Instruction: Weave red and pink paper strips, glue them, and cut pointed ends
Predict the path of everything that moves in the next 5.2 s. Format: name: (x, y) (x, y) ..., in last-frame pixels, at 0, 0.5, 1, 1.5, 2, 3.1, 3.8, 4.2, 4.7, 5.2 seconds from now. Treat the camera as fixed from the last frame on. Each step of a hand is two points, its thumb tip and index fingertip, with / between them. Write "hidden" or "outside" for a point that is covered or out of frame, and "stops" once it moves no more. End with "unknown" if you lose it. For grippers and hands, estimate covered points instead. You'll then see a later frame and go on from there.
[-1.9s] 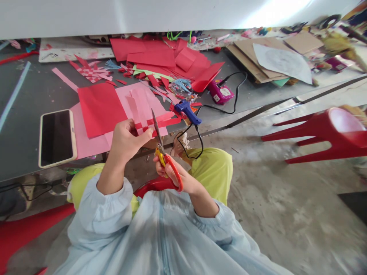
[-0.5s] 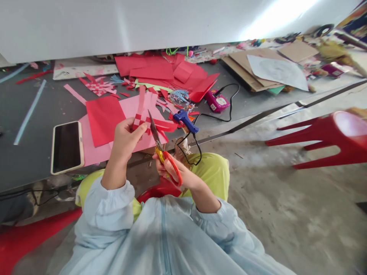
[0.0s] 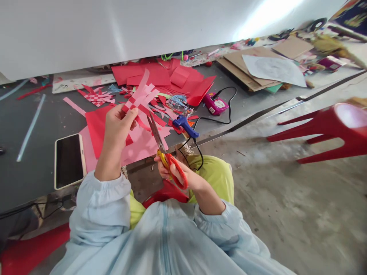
scissors with red and yellow handles: (163, 151) (175, 161) (181, 161) (187, 158) (183, 160) (176, 160) (176, 160) (176, 157) (174, 157) (173, 157)
woven red and pink paper strips: (133, 107) (135, 111) (138, 115) (139, 120) (140, 117) (150, 124) (155, 125) (159, 127) (160, 129) (160, 131)
left hand: (136, 110)/(132, 115) (137, 115)/(128, 125) (137, 117)/(140, 117) (140, 111)/(141, 117) (142, 121)/(131, 106) (159, 129)/(150, 125) (162, 130)/(155, 128) (167, 130)/(160, 130) (166, 133)/(165, 134) (167, 134)/(164, 137)
right hand: (168, 164)/(156, 164) (181, 176)/(165, 173) (186, 176)/(169, 170) (191, 173)/(176, 168) (187, 175)/(174, 172) (182, 177)/(169, 172) (180, 176)/(167, 170) (179, 175)/(167, 165) (176, 173)/(164, 163) (173, 174)/(164, 163)

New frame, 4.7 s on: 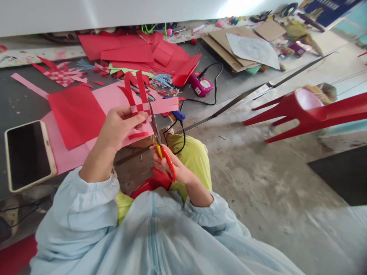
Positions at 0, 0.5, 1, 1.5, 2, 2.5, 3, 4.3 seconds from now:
scissors with red and yellow handles: (159, 142) (157, 143) (157, 143) (157, 141) (158, 141) (158, 142) (160, 142) (167, 101)
woven red and pink paper strips: (140, 110) (140, 112) (140, 113) (141, 113) (141, 113) (142, 113) (143, 111) (119, 105)
left hand: (148, 115)/(146, 116) (148, 116)/(146, 120) (149, 117)/(146, 122) (150, 117)/(147, 119) (149, 118)/(147, 120) (150, 118)/(147, 119) (148, 115)/(142, 122) (123, 104)/(117, 113)
right hand: (161, 159)/(148, 150) (158, 160)/(148, 150) (157, 156)/(147, 153) (158, 155)/(150, 154) (159, 155)/(150, 154) (160, 155)/(150, 155) (163, 158)/(154, 157) (156, 127)/(156, 120)

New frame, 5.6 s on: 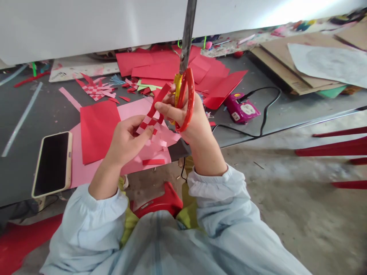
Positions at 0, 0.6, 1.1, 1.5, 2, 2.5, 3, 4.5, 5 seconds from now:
scissors with red and yellow handles: (184, 69) (178, 72) (176, 73) (181, 72) (153, 93) (128, 133) (124, 133) (125, 130) (125, 130)
woven red and pink paper strips: (149, 127) (150, 132) (150, 134) (149, 137) (115, 117) (89, 116) (96, 120) (100, 121) (101, 121)
left hand: (155, 128)/(156, 131) (154, 122)/(149, 125) (154, 124)/(149, 125) (153, 124)/(147, 125) (107, 101)/(103, 104) (75, 95)/(73, 103) (92, 101)/(87, 106) (98, 102)/(95, 106) (97, 101)/(96, 107)
right hand: (151, 104)/(168, 93) (147, 107)/(164, 95) (147, 109)/(161, 96) (149, 107)/(163, 93) (154, 104)/(146, 113) (128, 151)/(129, 151) (126, 151)/(128, 152) (124, 145)/(125, 148) (124, 144)/(128, 150)

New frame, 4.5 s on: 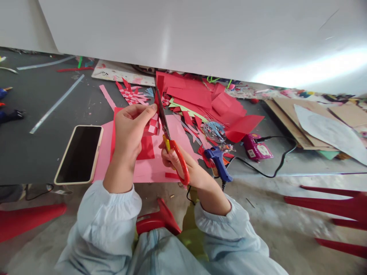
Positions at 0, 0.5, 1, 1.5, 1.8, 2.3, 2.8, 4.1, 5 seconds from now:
scissors with red and yellow handles: (167, 137) (167, 138) (173, 133) (200, 120) (218, 112) (222, 109) (235, 109) (219, 113) (170, 139)
woven red and pink paper strips: (153, 124) (153, 124) (156, 122) (157, 126) (167, 139) (171, 147) (170, 148) (173, 135) (140, 112)
left hand: (157, 107)/(155, 110) (157, 106)/(154, 111) (158, 106)/(152, 110) (161, 112)/(152, 113) (173, 125)/(167, 125) (182, 139)/(175, 140) (181, 139)/(173, 139) (184, 135)/(172, 139) (146, 102)/(144, 103)
right hand: (167, 151)/(160, 154) (166, 150)/(162, 156) (174, 142)/(163, 148) (188, 131)/(183, 130) (193, 125)/(196, 122) (192, 128)/(200, 122) (200, 124)/(211, 121) (196, 125)/(199, 125) (171, 155)/(159, 152)

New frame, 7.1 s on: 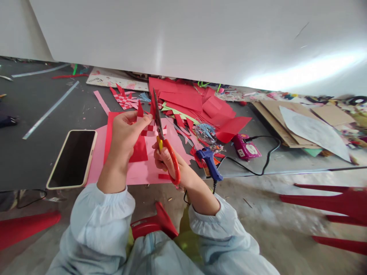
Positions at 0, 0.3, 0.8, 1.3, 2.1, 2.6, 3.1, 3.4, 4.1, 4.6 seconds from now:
scissors with red and yellow handles: (162, 137) (161, 138) (161, 138) (161, 138) (176, 131) (194, 129) (196, 128) (198, 126) (208, 120) (193, 122)
woven red and pink paper strips: (149, 128) (149, 129) (148, 129) (147, 130) (146, 130) (148, 125) (156, 121) (164, 123) (171, 128) (168, 138)
left hand: (152, 116)/(151, 119) (153, 117)/(151, 120) (152, 118)/(150, 118) (152, 118)/(150, 119) (152, 120)/(149, 124) (153, 116)/(149, 117) (160, 123)/(154, 118) (162, 124)/(159, 120) (157, 123)/(165, 118) (171, 137)/(167, 130)
right hand: (161, 149)/(152, 152) (160, 149)/(155, 156) (159, 148)/(156, 157) (159, 147)/(158, 159) (172, 136)/(166, 149) (210, 119)/(178, 139) (184, 135)/(180, 135) (190, 126)/(181, 135) (178, 136)/(185, 139) (167, 146)/(174, 137)

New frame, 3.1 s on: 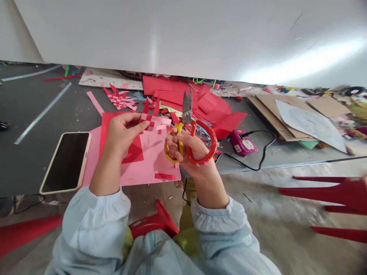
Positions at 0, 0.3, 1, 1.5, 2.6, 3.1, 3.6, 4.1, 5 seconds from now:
scissors with red and yellow handles: (189, 126) (191, 124) (200, 118) (186, 120) (205, 115) (226, 118) (220, 114) (227, 111) (232, 108)
woven red and pink paper strips: (149, 121) (157, 123) (164, 128) (161, 137) (166, 135) (157, 121) (156, 123) (159, 126) (162, 132)
left hand: (153, 122)/(147, 118) (154, 124)/(152, 120) (149, 123)/(157, 118) (164, 136)/(160, 130) (170, 145)/(161, 140) (155, 126)/(157, 124) (153, 133)/(164, 133) (152, 133)/(158, 136) (174, 138)/(161, 139)
right hand: (177, 134)/(174, 135) (182, 125)/(175, 134) (171, 136)/(179, 138) (160, 146)/(168, 137) (175, 132)/(190, 143) (203, 118)/(203, 125) (195, 123)/(197, 123) (195, 128)/(201, 121) (190, 132)/(206, 122)

